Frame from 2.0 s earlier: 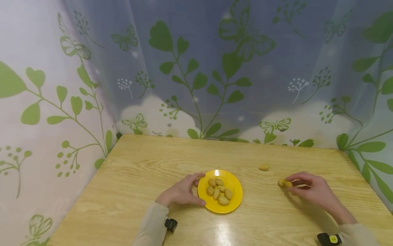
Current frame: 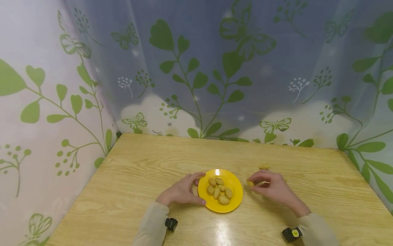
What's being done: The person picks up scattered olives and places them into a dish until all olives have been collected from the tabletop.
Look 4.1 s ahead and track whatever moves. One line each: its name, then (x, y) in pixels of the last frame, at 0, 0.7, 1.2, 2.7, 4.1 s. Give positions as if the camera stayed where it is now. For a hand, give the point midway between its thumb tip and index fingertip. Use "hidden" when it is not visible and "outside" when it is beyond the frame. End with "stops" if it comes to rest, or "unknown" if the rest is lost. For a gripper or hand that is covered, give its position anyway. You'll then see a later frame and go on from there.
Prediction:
yellow-green olive: (251, 183) (239, 185) (233, 185) (228, 187) (228, 186)
right hand: (247, 182) (236, 183) (229, 183) (232, 184) (259, 180)

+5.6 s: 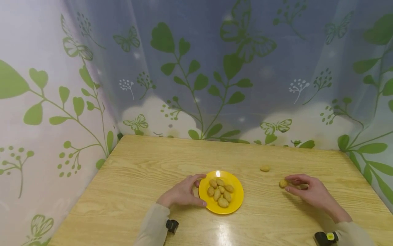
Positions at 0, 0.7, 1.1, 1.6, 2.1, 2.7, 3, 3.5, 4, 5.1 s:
yellow-green olive: (283, 184) (282, 184) (282, 185) (283, 186) (280, 184) (270, 184) (265, 182) (253, 181) (242, 180) (227, 180)
right hand: (280, 180) (277, 181) (277, 182) (278, 183) (276, 181) (266, 180) (261, 179) (251, 178) (241, 177) (226, 178)

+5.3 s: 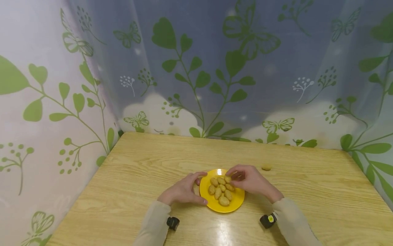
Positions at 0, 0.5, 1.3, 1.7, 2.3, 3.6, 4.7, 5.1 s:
right hand: (227, 177) (227, 177) (233, 175) (239, 174) (253, 172) (264, 166) (265, 170) (262, 172)

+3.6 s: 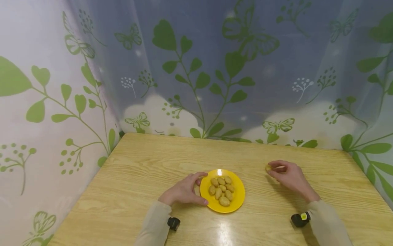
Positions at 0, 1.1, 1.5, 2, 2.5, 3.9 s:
yellow-green olive: (268, 167) (270, 172) (265, 175) (259, 177) (253, 179) (239, 184)
right hand: (264, 166) (265, 170) (262, 172) (257, 174) (251, 177) (239, 182)

